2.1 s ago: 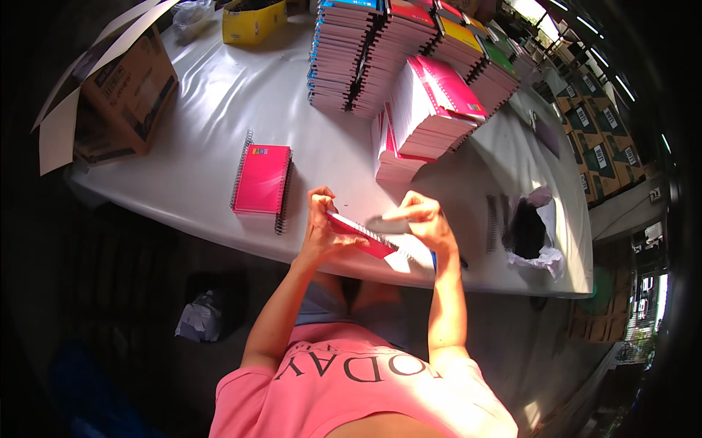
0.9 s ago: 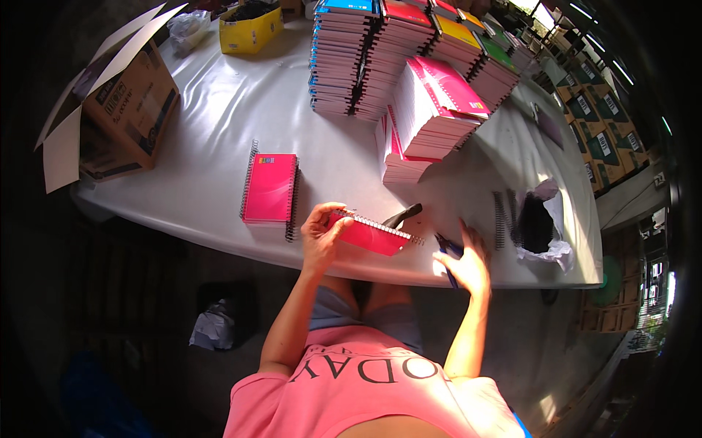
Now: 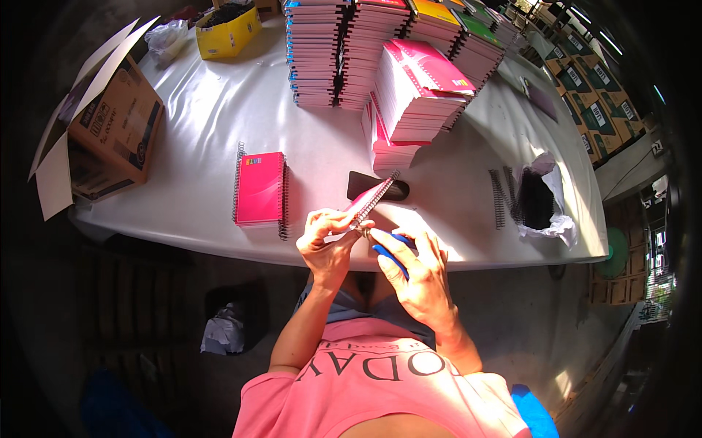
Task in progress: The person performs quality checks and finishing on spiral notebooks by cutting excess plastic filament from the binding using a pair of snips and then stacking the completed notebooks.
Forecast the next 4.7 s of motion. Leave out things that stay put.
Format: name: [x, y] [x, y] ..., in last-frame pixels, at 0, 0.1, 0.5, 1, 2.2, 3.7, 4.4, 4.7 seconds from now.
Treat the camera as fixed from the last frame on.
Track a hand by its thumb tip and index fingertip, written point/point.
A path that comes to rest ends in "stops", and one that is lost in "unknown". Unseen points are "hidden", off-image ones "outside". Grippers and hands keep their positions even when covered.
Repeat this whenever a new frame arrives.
pink spiral notebook: [367, 201] [368, 202] [361, 200] [316, 198] [259, 185] stops
pink spiral notebook: [437, 67] [437, 67] [437, 67] [437, 67] [445, 66] [357, 231] [360, 225] [366, 231]
blue-handled snips: [386, 247] [388, 245] [381, 244] [446, 230] stops
black spiral coil: [376, 199] [377, 200] [367, 195] [305, 180] hidden hidden hidden hidden
black spiral coil: [497, 198] [497, 198] [497, 198] [497, 198] hidden [453, 202] [398, 230] [404, 231]
left hand: [361, 229]/[347, 227] [363, 227]/[349, 226] [356, 217]/[339, 220] [269, 215]/[263, 204] [295, 186]/[273, 165] [384, 235]/[359, 219] [390, 240]/[368, 215] [382, 240]/[362, 216]
right hand: [381, 260]/[377, 234] [383, 259]/[379, 233] [390, 254]/[381, 233] [347, 192]/[352, 165] [448, 79]/[475, 66] [463, 221]/[448, 184] [397, 231]/[389, 222] [401, 236]/[397, 213]

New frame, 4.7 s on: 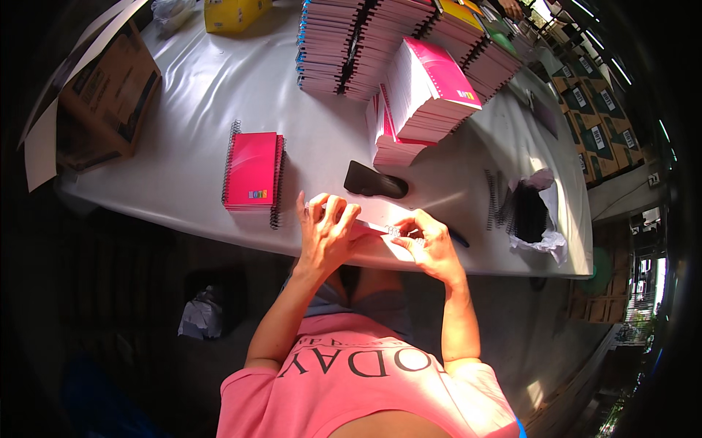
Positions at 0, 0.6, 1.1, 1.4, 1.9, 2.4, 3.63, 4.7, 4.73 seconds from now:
pink spiral notebook: [358, 227] [357, 230] [355, 229] [356, 233] [359, 233] [348, 224] [366, 194] [283, 170] [277, 165]
dark gray rubber pad: [374, 182] [411, 175] [388, 234] [375, 224] [408, 216] [399, 236] [413, 181] stops
blue-handled snips: [455, 235] [455, 235] [455, 235] [455, 235] [455, 235] [455, 235] [387, 244] [432, 233] [432, 233]
black spiral coil: [400, 232] [406, 250] [397, 252] [397, 259] [397, 245] [366, 230] [380, 191] [252, 151] [242, 146]
left hand: [373, 238]/[356, 211] [376, 242]/[351, 215] [365, 239]/[350, 215] [369, 242]/[349, 216] [367, 238]/[346, 214] [372, 240]/[329, 200] [350, 218]/[343, 206] [236, 197]/[224, 186] [232, 197]/[219, 186]
right hand: [394, 236]/[392, 212] [397, 195]/[397, 175] [392, 238]/[384, 227] [400, 228]/[383, 212] [401, 219]/[396, 205] [396, 234]/[386, 224] [374, 255]/[375, 226] [312, 151]/[322, 117] [302, 149]/[312, 110]

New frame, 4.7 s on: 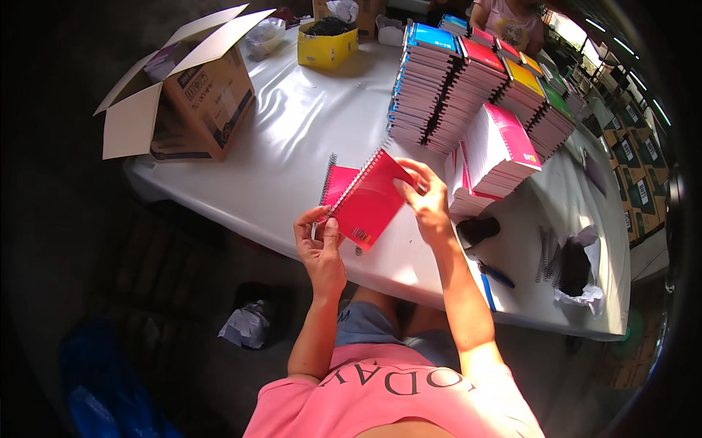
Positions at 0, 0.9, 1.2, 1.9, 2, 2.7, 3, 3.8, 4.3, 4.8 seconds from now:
pink spiral notebook: [372, 200] [349, 199] stops
pink spiral notebook: [513, 136] [513, 136] [513, 136] [442, 213] [439, 233] [423, 262] stops
black spiral coil: [358, 178] [328, 189] hidden hidden hidden hidden hidden hidden hidden hidden
bunch of black spiral coils: hidden hidden hidden [563, 253] [563, 253] [563, 244] [544, 237] [528, 238] [522, 238] [518, 242]
left hand: [328, 220]/[318, 208] [328, 216]/[324, 202] [303, 219]/[297, 207] [437, 224]/[429, 193] [427, 236]/[429, 219] [447, 270]/[431, 249] [447, 273]/[429, 252] [449, 275]/[431, 257] stops
right hand: [393, 190]/[404, 158] [360, 185]/[365, 163] [516, 126]/[529, 121] [469, 236]/[482, 222] [495, 240]/[507, 227] [562, 241]/[568, 228] [553, 235]/[565, 224] [544, 259]/[551, 253] [527, 236]/[536, 221] [526, 235]/[543, 203]

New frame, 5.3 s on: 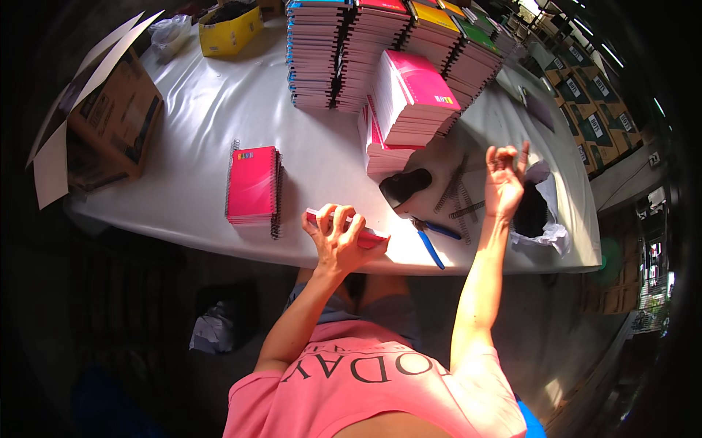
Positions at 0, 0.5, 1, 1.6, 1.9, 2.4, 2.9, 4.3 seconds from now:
pink spiral notebook: [356, 231] [358, 230] [357, 229] [357, 231] [357, 227] [357, 232] [357, 239] [338, 227]
dark gray rubber pad: [405, 186] [405, 186] [405, 186] [405, 186] [405, 186] [405, 186] [427, 195] [378, 247]
black spiral coil: hidden [472, 130] [479, 166] [404, 231] [406, 235] [396, 237] [407, 254] [357, 233]
left hand: [383, 235]/[361, 225] [384, 234]/[362, 224] [384, 234]/[362, 222] [384, 235]/[360, 223] [385, 241]/[362, 222] [375, 242]/[358, 223] [373, 246]/[348, 228] [366, 238]/[323, 207]
right hand: [505, 166]/[520, 139] [471, 136]/[474, 121] [502, 164]/[506, 142] [394, 237]/[393, 221] [393, 242]/[390, 228] [398, 239]/[388, 224] [410, 209]/[403, 194] [388, 236]/[373, 223]

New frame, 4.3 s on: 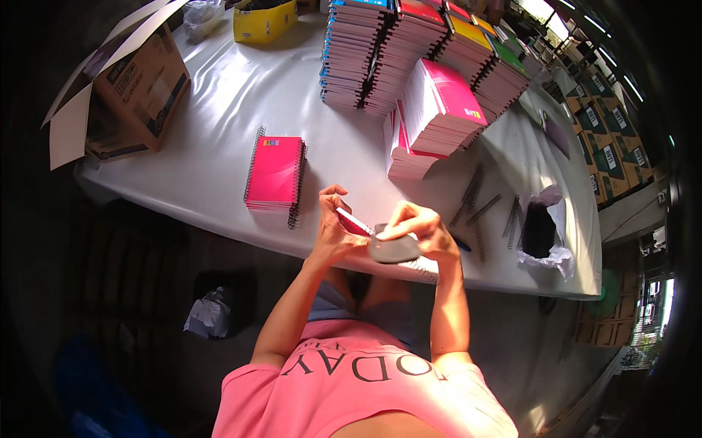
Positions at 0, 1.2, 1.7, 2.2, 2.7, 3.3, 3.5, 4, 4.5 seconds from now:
pink spiral notebook: [354, 224] [379, 213] [386, 204] [348, 197] [271, 155] [273, 167] stops
pink spiral notebook: [454, 92] [454, 92] [454, 92] [454, 92] [454, 92] [456, 91] [474, 85] [376, 221] [370, 237]
dark gray rubber pad: [393, 247] [378, 196] stops
blue-handled snips: [461, 243] [458, 236] [392, 251] [428, 240] [443, 241] stops
black spiral coil: [373, 232] [389, 206] [391, 200] [345, 172] [251, 139] hidden hidden hidden hidden
black spiral coil: [474, 187] [474, 187] [474, 187] [474, 187] [474, 187] [474, 187] [474, 187] [474, 187] [482, 174]
left hand: [380, 238]/[341, 203] [364, 219]/[357, 198] [366, 227]/[365, 211] [309, 200]/[297, 184] [245, 187]/[234, 175] [240, 200]/[227, 189] [281, 195]/[263, 176] [361, 224]/[375, 215] [394, 247]/[379, 231]
right hand: [402, 239]/[390, 224] [447, 249]/[455, 228] [383, 262]/[387, 235] [420, 246]/[431, 225] [287, 141]/[293, 112] [470, 96]/[487, 97] [478, 96]/[492, 103] [473, 182]/[487, 173] [482, 162]/[498, 155]

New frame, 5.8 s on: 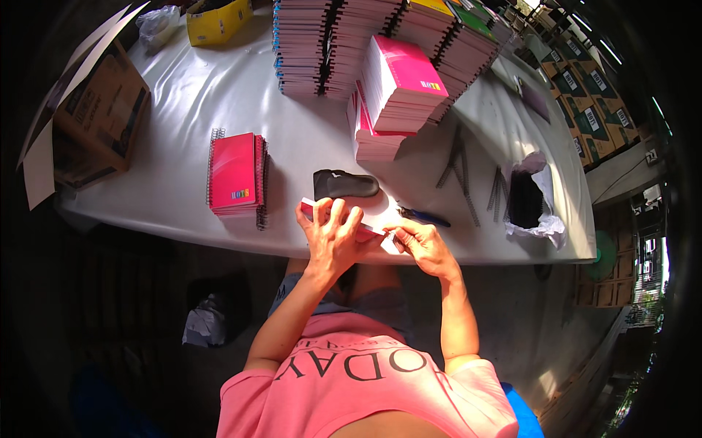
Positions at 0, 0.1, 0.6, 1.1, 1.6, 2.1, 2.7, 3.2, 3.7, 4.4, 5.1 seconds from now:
pink spiral notebook: [351, 224] [351, 225] [354, 229] [357, 237] [356, 237] [352, 233] [349, 236] [357, 235] [352, 215] [361, 208] [361, 202]
dark gray rubber pad: [344, 184] [344, 184] [344, 184] [358, 176] [384, 229] [399, 224] [370, 226] [356, 215] [377, 190] stops
blue-handled snips: [420, 217] [420, 217] [420, 217] [420, 217] [420, 217] [420, 217] [420, 217] [420, 217] [412, 226] [370, 244] [350, 242]
black spiral coil: [391, 232] [391, 232] [400, 237] [405, 254] [404, 253] [391, 246] [376, 247] [371, 237] [367, 212] [371, 202] [367, 195]
left hand: [380, 235]/[358, 215] [381, 235]/[358, 214] [373, 238]/[357, 215] [377, 250]/[350, 229] [374, 249]/[350, 226] [360, 237]/[346, 217] [362, 238]/[330, 209] [365, 243]/[324, 204] [334, 215]/[324, 203] [346, 218]/[334, 210] [340, 215]/[336, 208]
right hand: [392, 235]/[385, 228] [393, 231]/[384, 224] [398, 234]/[392, 228] [372, 186]/[364, 175] [403, 237]/[386, 227] [394, 225]/[383, 217] [375, 226]/[367, 216] [361, 222]/[354, 211] [406, 239]/[421, 204] [366, 254]/[370, 225] [353, 253]/[352, 225]

